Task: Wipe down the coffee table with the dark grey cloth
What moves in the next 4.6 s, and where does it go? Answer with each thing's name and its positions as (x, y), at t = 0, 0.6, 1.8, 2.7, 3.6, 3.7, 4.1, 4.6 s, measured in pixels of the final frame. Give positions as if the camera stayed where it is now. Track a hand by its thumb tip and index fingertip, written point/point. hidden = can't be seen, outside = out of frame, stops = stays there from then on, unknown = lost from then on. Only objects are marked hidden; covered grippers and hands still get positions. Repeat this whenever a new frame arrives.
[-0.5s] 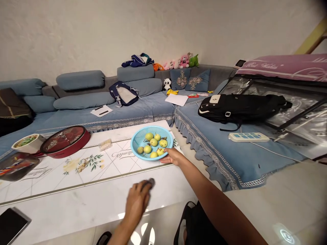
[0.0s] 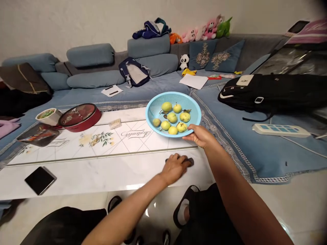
dark grey cloth: (188, 162) (194, 150) (163, 127) (164, 133) (166, 131) (166, 127) (188, 133) (177, 132)
blue plastic basket of pears: (173, 114) (199, 109) (212, 112) (211, 111) (209, 111) (211, 111) (220, 108) (220, 110)
left hand: (185, 167)/(191, 162) (191, 155)/(196, 152) (166, 132)/(168, 129) (163, 140)/(166, 137) (164, 137)/(167, 134) (166, 131)/(168, 129) (186, 138)/(191, 135) (173, 139)/(177, 134)
right hand: (185, 129)/(185, 125) (209, 127)/(209, 122) (219, 130)/(219, 125) (216, 129)/(217, 123) (216, 128)/(217, 125) unknown

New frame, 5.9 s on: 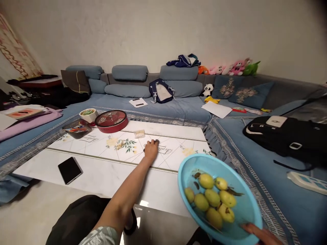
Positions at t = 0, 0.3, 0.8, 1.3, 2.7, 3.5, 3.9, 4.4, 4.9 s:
dark grey cloth: (156, 142) (164, 154) (157, 153) (199, 158) (203, 129) (186, 125) (185, 126) (203, 139) (186, 129)
blue plastic basket of pears: hidden hidden (178, 199) (178, 172) stops
left hand: (159, 146)/(161, 143) (157, 155)/(162, 151) (153, 158)/(159, 155) (195, 160)/(201, 162) (205, 133)/(206, 132) (190, 130)/(186, 127) (186, 128)/(185, 128) (200, 142)/(202, 141) (188, 133)/(189, 132)

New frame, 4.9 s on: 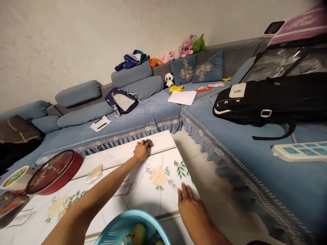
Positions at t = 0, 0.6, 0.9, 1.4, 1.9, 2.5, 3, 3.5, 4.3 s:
dark grey cloth: (148, 144) (166, 132) (171, 140) (155, 160) (148, 161) (156, 155) (169, 186) (168, 192) (147, 196)
left hand: (150, 149)/(153, 145) (168, 136)/(170, 133) (169, 142)/(172, 138) (149, 163)/(156, 157) (143, 164)/(149, 160) (153, 158)/(159, 154) (163, 189)/(175, 187) (163, 194)/(175, 194) (144, 203)/(156, 198)
right hand: (191, 201)/(179, 189) (190, 202)/(178, 189) (190, 203)/(178, 190) (190, 203)/(178, 189) (191, 204)/(178, 189) (192, 202)/(181, 191) (194, 201)/(184, 200) (198, 206)/(185, 201) (205, 214)/(186, 202)

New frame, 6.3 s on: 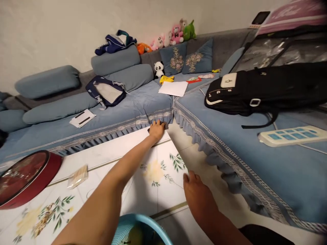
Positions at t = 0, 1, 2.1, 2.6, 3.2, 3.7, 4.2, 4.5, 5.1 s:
dark grey cloth: (163, 127) (155, 134) (132, 155) (113, 168) (110, 237) outside (155, 217) outside outside
blue plastic basket of pears: (141, 235) (141, 235) outside (176, 200) (146, 140) (140, 139) stops
left hand: (164, 127)/(165, 125) (152, 138)/(154, 133) (129, 159)/(136, 154) (111, 174)/(119, 165) outside/(116, 228) outside (151, 227)/(161, 216) outside outside
right hand: (186, 184)/(183, 179) (192, 182)/(187, 181) outside (203, 219)/(196, 205) (157, 147)/(160, 146) (164, 147)/(165, 153) (177, 228)/(177, 215) outside/(182, 240) outside/(182, 233)

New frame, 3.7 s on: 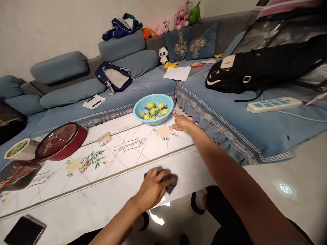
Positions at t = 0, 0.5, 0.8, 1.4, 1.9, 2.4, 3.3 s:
dark grey cloth: (169, 181) (168, 154) (127, 214) (185, 193) (110, 223) (171, 199) outside
left hand: (164, 183)/(174, 177) (166, 159)/(172, 155) (123, 217)/(135, 212) (183, 199)/(193, 194) (105, 229)/(119, 220) (168, 203)/(175, 195) outside
right hand: (173, 112)/(173, 120) (183, 157)/(183, 155) (192, 185)/(186, 166) (195, 181)/(186, 164) (196, 182)/(186, 163) (194, 178)/(186, 164) outside

